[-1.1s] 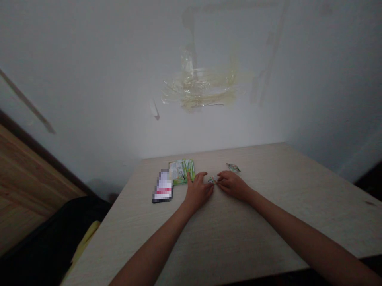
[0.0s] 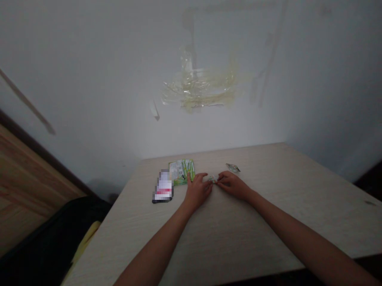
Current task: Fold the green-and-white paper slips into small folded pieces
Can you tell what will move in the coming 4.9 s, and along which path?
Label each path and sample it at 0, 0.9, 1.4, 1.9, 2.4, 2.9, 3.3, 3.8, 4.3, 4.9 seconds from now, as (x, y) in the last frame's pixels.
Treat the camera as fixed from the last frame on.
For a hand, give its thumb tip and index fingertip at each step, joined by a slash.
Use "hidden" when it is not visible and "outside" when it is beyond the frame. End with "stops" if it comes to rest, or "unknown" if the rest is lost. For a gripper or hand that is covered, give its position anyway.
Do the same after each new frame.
right hand: (218, 184)/(216, 186) (217, 185)/(217, 187) (217, 185)/(217, 186) (216, 183)/(216, 185) (217, 184)/(216, 186) (217, 181)/(214, 182) (218, 181)/(216, 181) (218, 182)/(216, 178) stops

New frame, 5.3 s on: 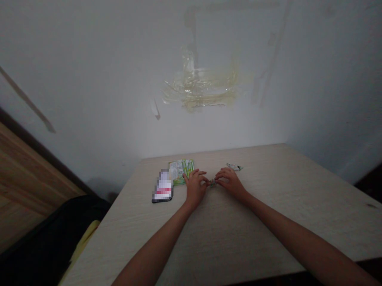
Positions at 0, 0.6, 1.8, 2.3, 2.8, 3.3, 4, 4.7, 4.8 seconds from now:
left hand: (209, 183)/(209, 183) (211, 181)/(210, 181) (208, 179)/(208, 179) (205, 178)/(205, 179) (203, 177)/(203, 178) (203, 177)/(203, 178) (207, 183)/(208, 181) stops
right hand: (216, 181)/(216, 179) (216, 180)/(216, 180) (218, 177)/(219, 178) (221, 175)/(222, 176) (223, 174)/(223, 175) (224, 173)/(224, 174) (223, 179)/(219, 178) (221, 183)/(222, 181) (221, 183)/(222, 181)

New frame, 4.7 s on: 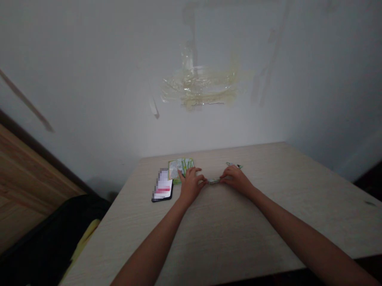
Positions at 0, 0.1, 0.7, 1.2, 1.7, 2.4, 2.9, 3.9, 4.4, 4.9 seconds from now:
right hand: (221, 181)/(221, 180) (220, 182)/(222, 179) (218, 183)/(222, 179) (218, 181)/(222, 179) (218, 181)/(221, 178) (217, 181)/(214, 180) stops

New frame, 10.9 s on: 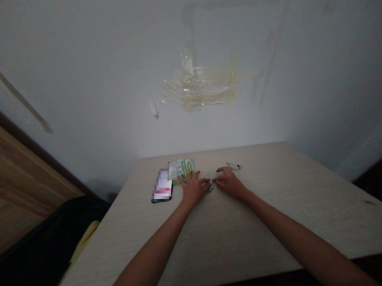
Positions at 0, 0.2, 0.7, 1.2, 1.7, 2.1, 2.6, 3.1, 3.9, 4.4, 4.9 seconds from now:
right hand: (216, 181)/(214, 181) (216, 184)/(213, 186) (216, 186)/(214, 188) (216, 187)/(213, 189) (217, 190)/(215, 192) (217, 188)/(213, 189) (217, 186)/(214, 186) (218, 189)/(216, 192) (218, 192)/(215, 196) (217, 190)/(214, 191) (217, 192)/(212, 194)

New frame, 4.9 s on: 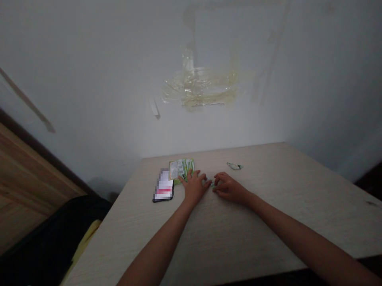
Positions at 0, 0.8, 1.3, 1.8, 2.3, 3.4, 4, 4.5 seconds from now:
right hand: (218, 192)/(213, 193) (217, 187)/(215, 188) (217, 187)/(214, 187) (217, 183)/(213, 182) (215, 178)/(213, 177) (219, 180)/(215, 178) stops

